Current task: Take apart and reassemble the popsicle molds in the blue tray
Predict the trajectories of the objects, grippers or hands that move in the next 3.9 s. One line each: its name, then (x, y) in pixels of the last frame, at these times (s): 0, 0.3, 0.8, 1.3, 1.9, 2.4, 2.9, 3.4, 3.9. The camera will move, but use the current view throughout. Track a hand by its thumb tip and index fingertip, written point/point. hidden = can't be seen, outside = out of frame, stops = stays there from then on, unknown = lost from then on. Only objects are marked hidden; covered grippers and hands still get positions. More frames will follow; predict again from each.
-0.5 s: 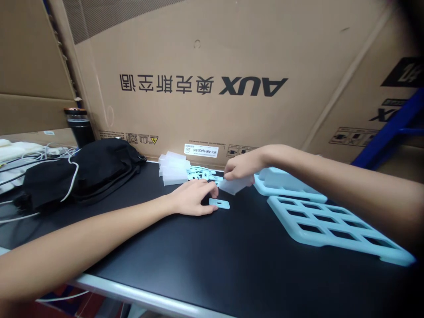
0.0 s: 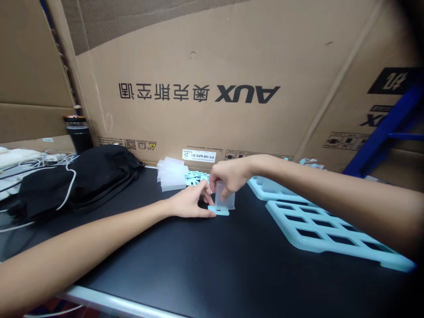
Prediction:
translucent popsicle mold cup: (225, 196) (217, 197) (218, 197) (221, 178) (216, 203) (214, 211) (215, 205) stops
light blue slotted mold lid: (219, 210) (218, 210) (219, 210) (203, 179) (218, 194) (214, 203) (217, 192) stops
light blue popsicle stick: hidden hidden hidden hidden hidden (209, 179) (234, 176) (235, 181) (233, 188)
left hand: (216, 218)/(211, 197) (215, 217)/(212, 192) (214, 215)/(211, 195) (207, 177)/(195, 164) (224, 220)/(222, 209) (223, 229)/(220, 208) (226, 220)/(221, 205) stops
right hand: (225, 203)/(215, 194) (216, 205)/(211, 198) (212, 209)/(210, 195) (211, 185)/(206, 180) (199, 186)/(200, 181) (209, 183)/(204, 181) (245, 175)/(240, 176) (247, 180)/(242, 182) (248, 187)/(238, 187)

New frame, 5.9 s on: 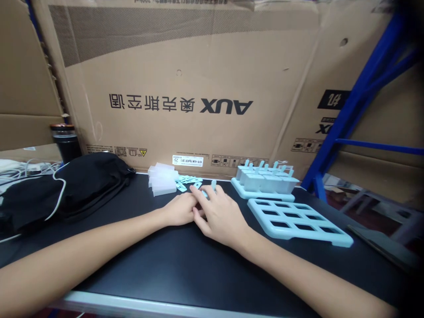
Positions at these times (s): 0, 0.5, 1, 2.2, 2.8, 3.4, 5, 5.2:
light blue slotted mold lid: (207, 193) hidden hidden (304, 188) stops
light blue popsicle stick: (213, 185) (332, 171) (321, 185) (306, 181) stops
light blue grid tray: (298, 221) (298, 221) (298, 221) (290, 220) (281, 215) (292, 216) stops
translucent popsicle mold cup: hidden hidden hidden hidden hidden (169, 183) (204, 202) (205, 203)
light blue slotted mold lid: hidden (205, 192) (205, 192) (205, 192) (205, 192) (210, 196) (204, 217) (205, 217)
left hand: (201, 211)/(207, 209) (210, 216)/(204, 212) (206, 215)/(203, 212) (205, 214)/(202, 212) (183, 186)/(176, 181) (168, 189)/(170, 181) (204, 220)/(207, 194) (204, 220)/(207, 196)
right hand: (197, 209)/(191, 190) (294, 188)/(290, 184) (296, 199)/(293, 195) (283, 234)/(286, 210) (266, 221)/(255, 197) (217, 202)/(218, 201) (208, 214)/(198, 187) (211, 215)/(197, 190)

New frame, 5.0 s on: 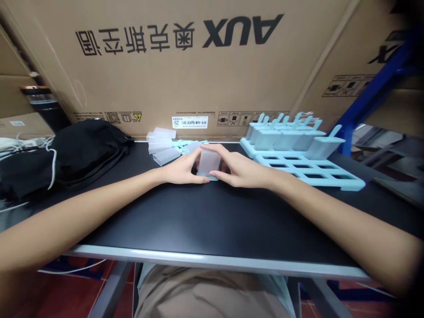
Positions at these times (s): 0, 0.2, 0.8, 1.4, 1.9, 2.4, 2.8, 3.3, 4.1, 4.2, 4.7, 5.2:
translucent popsicle mold cup: (209, 163) (210, 164) (236, 151) (239, 148) (243, 146) (242, 147) (268, 111) (249, 121) (251, 121) (254, 119) (240, 147) (233, 158)
light blue slotted mold lid: (209, 178) (209, 177) (231, 163) (234, 161) (238, 159) (237, 160) (250, 135) (234, 146) (235, 147) (238, 145) (219, 160) (220, 157)
light blue popsicle stick: hidden hidden hidden hidden (201, 141) (207, 138) (223, 167) (221, 168) (222, 166) (222, 166) (214, 168) (210, 150)
translucent popsicle mold cup: hidden hidden (196, 148) (204, 157) (215, 156) (215, 156) (215, 156) (215, 156) (215, 156) (215, 156) hidden hidden
left hand: (209, 181)/(212, 155) (209, 181)/(212, 157) (194, 159)/(192, 150) (198, 160)/(197, 161) (194, 144)/(194, 145) (201, 141)/(200, 140) (221, 172)/(218, 173) (219, 177)/(217, 174) (220, 176)/(217, 174) (219, 176)/(217, 174) (218, 173)/(207, 162) (215, 157)/(206, 149)
right hand: (214, 175)/(201, 146) (216, 176)/(201, 150) (237, 161)/(226, 139) (235, 158)/(230, 138) (240, 155)/(236, 143) (240, 154)/(236, 143) (259, 125)/(258, 97) (246, 137)/(238, 104) (248, 137)/(242, 102) (248, 137)/(243, 101) (234, 160)/(228, 143) (221, 172)/(225, 163)

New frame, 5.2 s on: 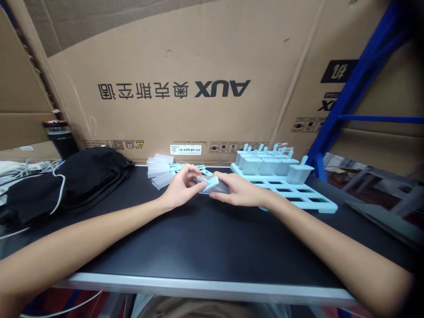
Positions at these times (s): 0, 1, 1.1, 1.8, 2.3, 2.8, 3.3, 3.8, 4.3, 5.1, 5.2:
translucent popsicle mold cup: (221, 186) (275, 170) (274, 172) (279, 175) stops
light blue slotted mold lid: (211, 185) (281, 160) (280, 164) (285, 167) (280, 167) stops
light blue popsicle stick: (202, 179) (287, 154) (288, 158) (291, 161) (289, 161) (286, 160) stops
translucent popsicle mold cup: hidden (205, 182) (204, 183) (204, 184) (203, 184) (207, 185) (204, 183) (200, 183) (199, 189) (201, 210) (200, 210)
light blue slotted mold lid: (222, 175) (222, 175) (222, 175) (222, 175) (222, 175) (222, 175) (217, 175) (219, 186) (214, 175) (208, 209) (208, 209)
left hand: (207, 184)/(200, 176) (205, 193)/(206, 188) (205, 193)/(204, 190) (207, 196)/(198, 191) (206, 196)/(198, 190) (205, 197)/(201, 188) (209, 195)/(206, 176) (204, 194)/(206, 173) (216, 206)/(203, 176) (211, 216)/(215, 204) (211, 216)/(214, 206)
right hand: (213, 197)/(216, 189) (280, 165)/(279, 159) (284, 167)/(280, 162) (287, 170)/(281, 164) (288, 166)/(278, 167) (287, 164)/(283, 166) (223, 182)/(215, 171) (222, 189)/(217, 185) (214, 180)/(221, 177) (211, 215)/(229, 235) (217, 217)/(231, 230)

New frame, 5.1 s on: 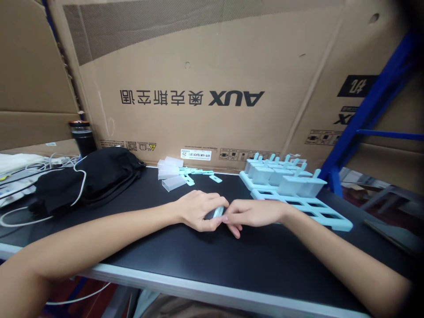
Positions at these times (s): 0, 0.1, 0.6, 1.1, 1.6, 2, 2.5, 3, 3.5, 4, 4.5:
translucent popsicle mold cup: (210, 215) (210, 214) (209, 222) (208, 218) (212, 196) (217, 199) (221, 199) (268, 184) stops
light blue slotted mold lid: (218, 214) (217, 214) (215, 222) (215, 218) (217, 191) (220, 186) (223, 186) (275, 174) (275, 172) (271, 174) (271, 175)
light blue popsicle stick: hidden hidden (196, 171) (208, 155) (241, 164) (233, 169) (224, 179) (281, 168) (280, 166) (275, 168) (274, 168)
left hand: (220, 221)/(225, 210) (220, 221)/(223, 212) (221, 235)/(222, 218) (220, 228)/(222, 215) (222, 203)/(223, 184) (217, 198)/(223, 182) (216, 205)/(222, 179) (218, 208)/(227, 195) (215, 208)/(219, 209) (211, 207)/(215, 211) (211, 208)/(215, 211)
right hand: (221, 220)/(238, 242) (227, 222)/(241, 237) (203, 172)/(201, 169) (207, 160)/(206, 159) (236, 161)/(246, 159) (229, 170)/(235, 168) (219, 189)/(220, 180) (274, 180)/(271, 173) (278, 176)/(280, 175) (274, 177)/(276, 177) (277, 175)/(268, 176)

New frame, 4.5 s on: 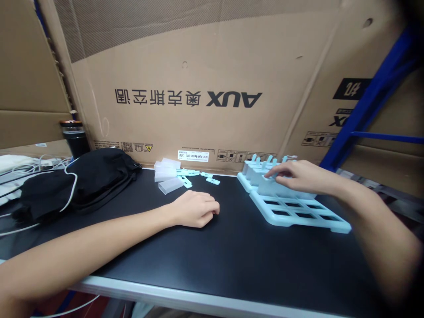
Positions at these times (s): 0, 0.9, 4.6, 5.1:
translucent popsicle mold cup: (171, 185) (202, 194) hidden (234, 187)
left hand: (210, 212)/(214, 215) (205, 201)/(206, 192) (225, 205)/(227, 191) (225, 204)/(227, 195)
right hand: (276, 178)/(266, 178) (222, 192)/(210, 185) unknown

